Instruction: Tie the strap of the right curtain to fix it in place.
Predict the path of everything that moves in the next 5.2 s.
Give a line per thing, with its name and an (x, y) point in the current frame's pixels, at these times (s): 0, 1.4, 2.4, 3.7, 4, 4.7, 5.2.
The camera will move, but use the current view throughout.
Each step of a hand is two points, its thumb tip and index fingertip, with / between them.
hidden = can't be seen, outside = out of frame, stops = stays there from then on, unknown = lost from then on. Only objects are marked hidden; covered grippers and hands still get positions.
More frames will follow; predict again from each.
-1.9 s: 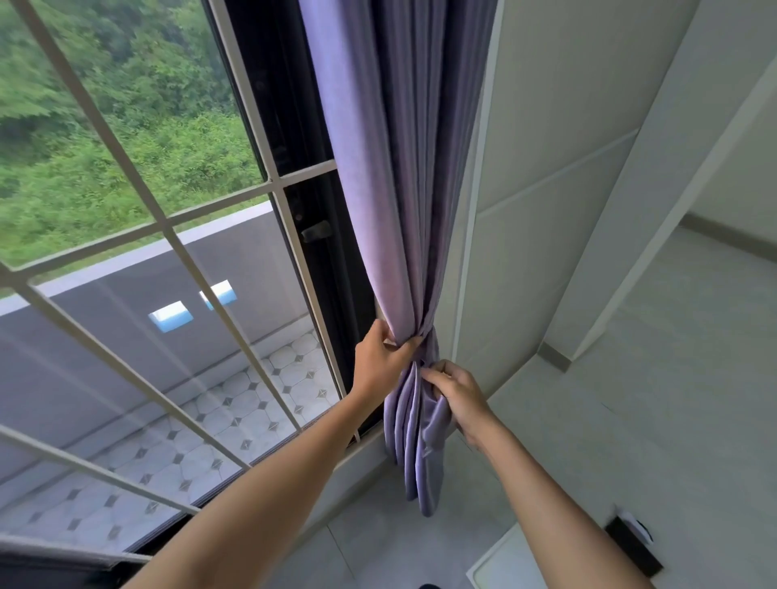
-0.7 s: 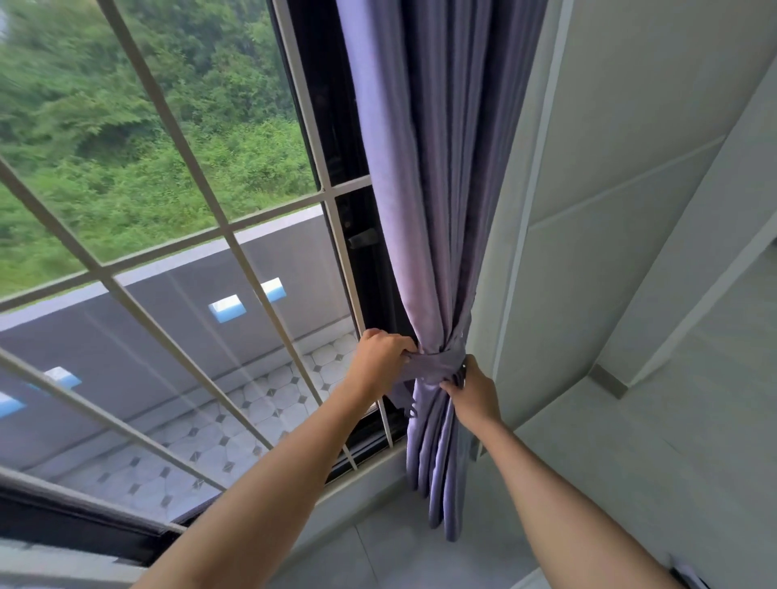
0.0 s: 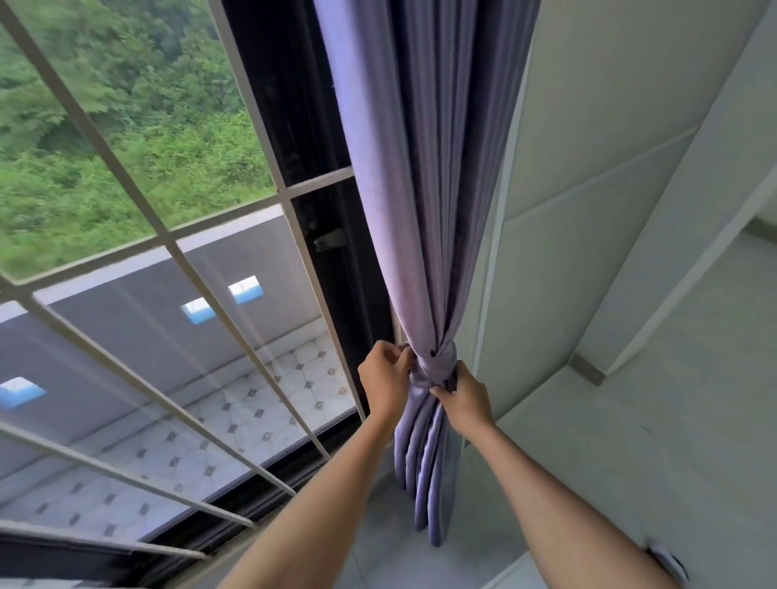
purple curtain: (427, 213) (408, 209) (395, 225) (379, 206) (380, 212) (389, 220) (389, 223)
purple fabric tieback strap: (435, 362) (443, 357) (439, 349) (443, 338) (437, 338) (432, 351) (424, 367)
left hand: (404, 349)/(403, 358) (449, 374)/(449, 352) (423, 371)/(411, 370) (420, 366)/(412, 371) (420, 364)/(411, 371) (424, 365)/(413, 369) (420, 398)/(397, 378)
right hand: (437, 386)/(447, 378) (452, 332)/(463, 324) (445, 323)/(450, 314) (457, 301)/(452, 295) (456, 292)/(451, 295) (451, 306)/(457, 317) (437, 399)/(435, 386)

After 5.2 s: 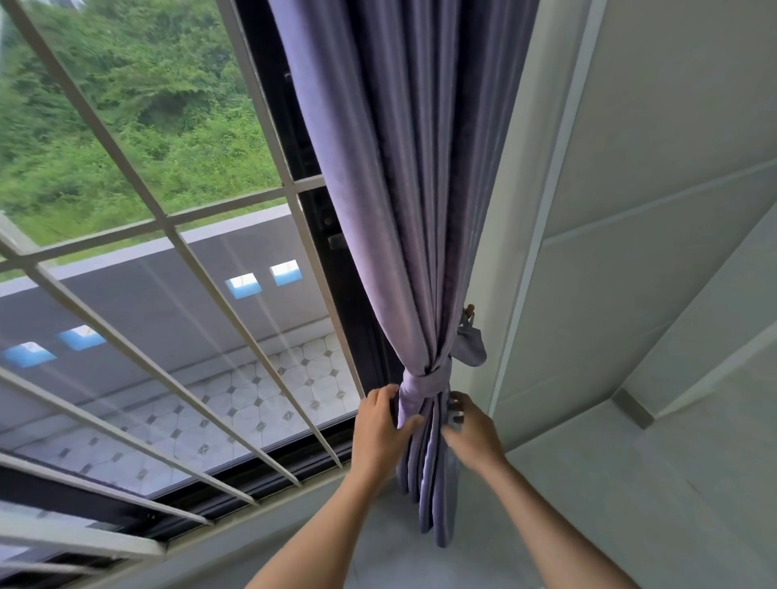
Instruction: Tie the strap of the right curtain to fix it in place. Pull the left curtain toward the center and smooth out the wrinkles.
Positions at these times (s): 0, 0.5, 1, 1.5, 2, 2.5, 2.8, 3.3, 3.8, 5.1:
purple curtain: (415, 225) (413, 237) (411, 223) (424, 223) (415, 219) (434, 229) (450, 230) (443, 242) (444, 240) hidden
left hand: (422, 417)/(402, 391) (410, 407)/(404, 415) (421, 394)/(411, 390) (421, 363)/(409, 371) (406, 356)/(410, 344) (422, 405)/(410, 404) (417, 417)/(410, 421) (428, 421)/(414, 417) (414, 437)/(408, 438) unknown
right hand: (441, 421)/(441, 406) (454, 425)/(459, 436) (425, 419)/(447, 425) (439, 411)/(442, 426) (439, 418)/(439, 407) (448, 414)/(447, 417) (460, 414)/(467, 415) (452, 435)/(457, 440) (444, 462)/(457, 460) unknown

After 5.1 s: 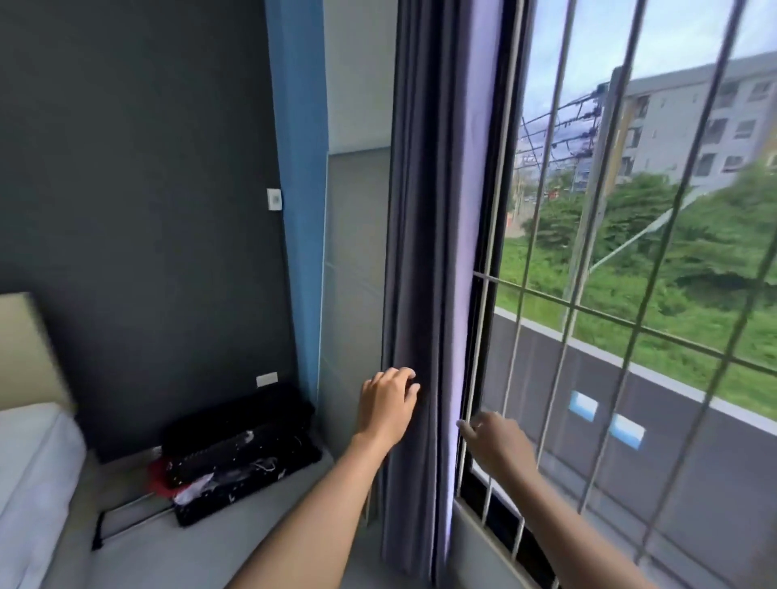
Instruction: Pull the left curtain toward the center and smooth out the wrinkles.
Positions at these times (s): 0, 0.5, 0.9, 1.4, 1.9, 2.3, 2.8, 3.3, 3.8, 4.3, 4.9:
purple curtain: (431, 279) (431, 279) (431, 279) (437, 257) (468, 281) (457, 284) (454, 283) (444, 284) (458, 286) (458, 289) (457, 293)
left hand: (414, 381)/(413, 374) (386, 281)/(385, 272) (379, 248)/(376, 237) (400, 265)/(402, 266) (390, 306)/(398, 307) (372, 297)/(391, 300) (365, 302)/(384, 304) (377, 308)/(387, 306) (379, 305)/(388, 305) (377, 304)/(391, 305) (388, 320)/(398, 311)
right hand: (461, 421)/(474, 437) (403, 283)/(415, 277) (369, 236)/(379, 218) (391, 252)/(413, 231) (398, 340)/(409, 334) (391, 346)/(399, 342) (376, 356)/(374, 359) (391, 266)/(400, 247) (397, 344)/(407, 337) (378, 349)/(387, 342) (377, 295)/(381, 290)

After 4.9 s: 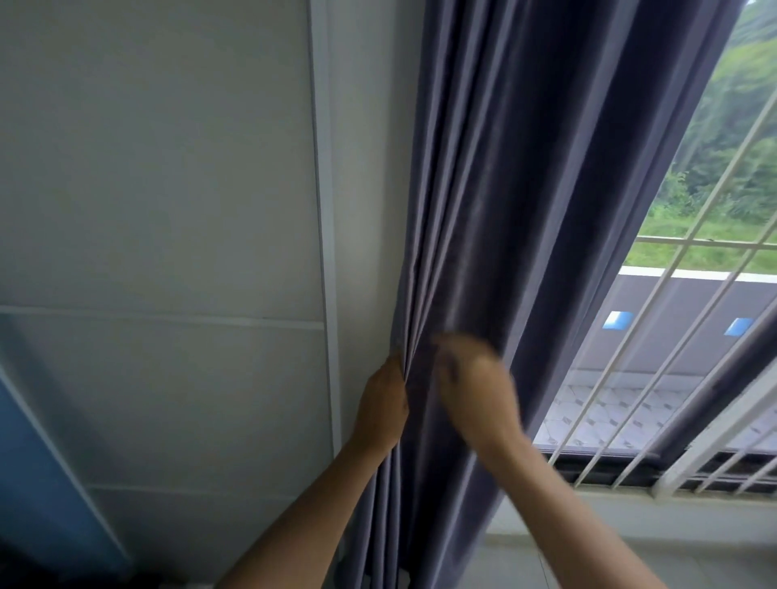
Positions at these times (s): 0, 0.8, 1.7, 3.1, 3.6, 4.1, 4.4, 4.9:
purple curtain: (500, 273) (496, 296) (499, 301) (499, 290) (498, 287) (482, 279) (469, 287) (468, 288)
left hand: (404, 374)/(408, 347) (429, 383)/(414, 348) (430, 401)/(423, 359) (467, 398)/(428, 358) (430, 383)/(422, 368) (446, 385)/(428, 364) (441, 388)/(431, 363) (474, 393)/(435, 357)
right hand: (446, 355)/(430, 337) (450, 454)/(437, 430) (509, 396)/(510, 348) (431, 445)/(426, 435) (528, 343)/(577, 302) (501, 378)/(496, 348) (455, 430)/(448, 386) (441, 448)/(435, 446)

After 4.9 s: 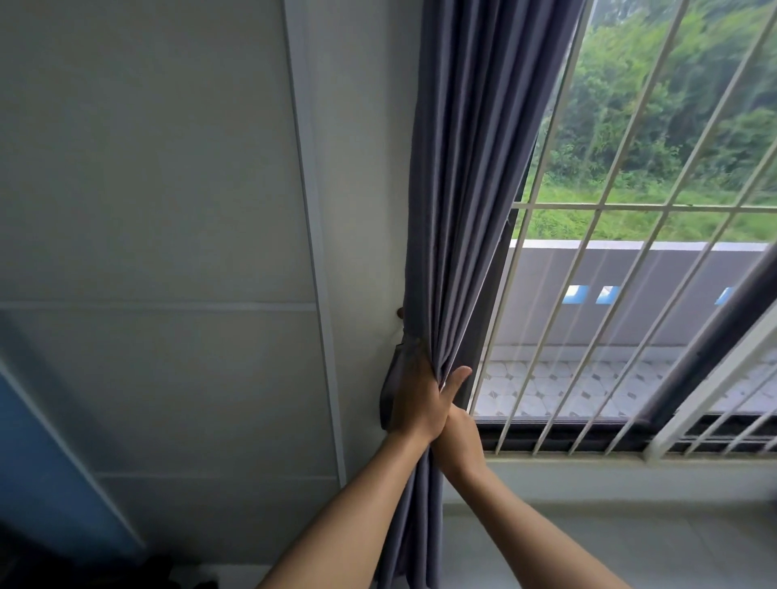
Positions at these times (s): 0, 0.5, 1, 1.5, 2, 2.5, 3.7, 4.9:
purple curtain: (454, 261) (466, 252) (482, 252) (499, 252) (480, 272) (494, 291) (519, 273) (473, 294)
left hand: (461, 359)/(425, 329) (464, 360)/(439, 326) (472, 355)/(460, 330) (484, 351)/(478, 361) (516, 307)/(500, 336) (538, 310)/(542, 344) (503, 363)/(504, 356) (495, 398)/(487, 386)
right hand: (434, 416)/(428, 415) (433, 397)/(438, 385) (462, 399)/(459, 393) (487, 400)/(479, 397) (494, 388)/(488, 383) (532, 399)/(517, 382) (531, 395)/(535, 413) (488, 421)/(491, 384)

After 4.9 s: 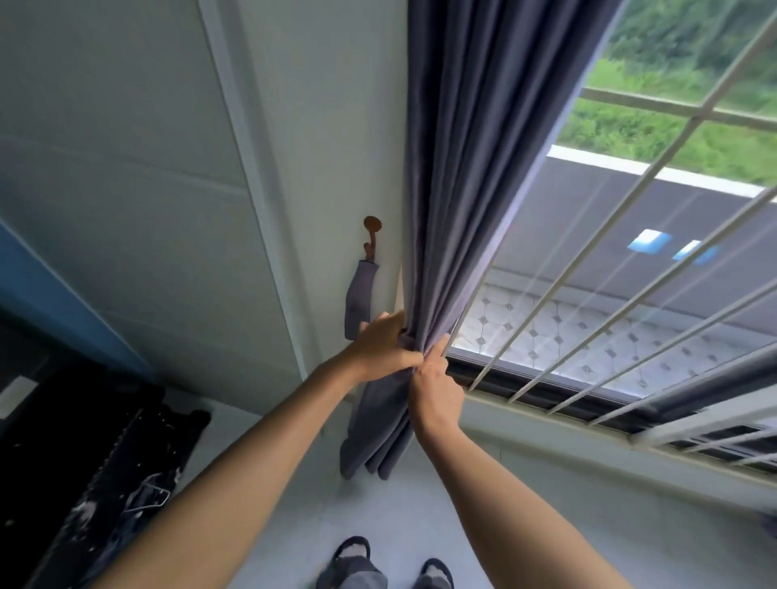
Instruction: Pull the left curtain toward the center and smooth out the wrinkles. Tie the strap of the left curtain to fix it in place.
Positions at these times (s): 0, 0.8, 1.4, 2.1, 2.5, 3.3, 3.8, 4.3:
purple curtain: (459, 219) (470, 219) (491, 196) (502, 181) (488, 193) (483, 222) (467, 211) (463, 206)
purple fabric tieback strap: (358, 304) (358, 304) (358, 304) (358, 304) (358, 304) (361, 312) (369, 359) (391, 369)
left hand: (431, 358)/(431, 341) (434, 338)/(414, 339) (448, 316)/(429, 325) (450, 306)/(426, 324) (436, 317)/(415, 321) (368, 315)/(357, 321) (385, 377)/(382, 386) (412, 395)/(416, 396)
right hand: (433, 373)/(452, 335) (432, 357)/(433, 351) (438, 348)/(443, 347) (454, 344)/(452, 339) (447, 335)/(449, 339) (444, 331)/(455, 344) (436, 341)/(445, 350) (442, 349)/(442, 351)

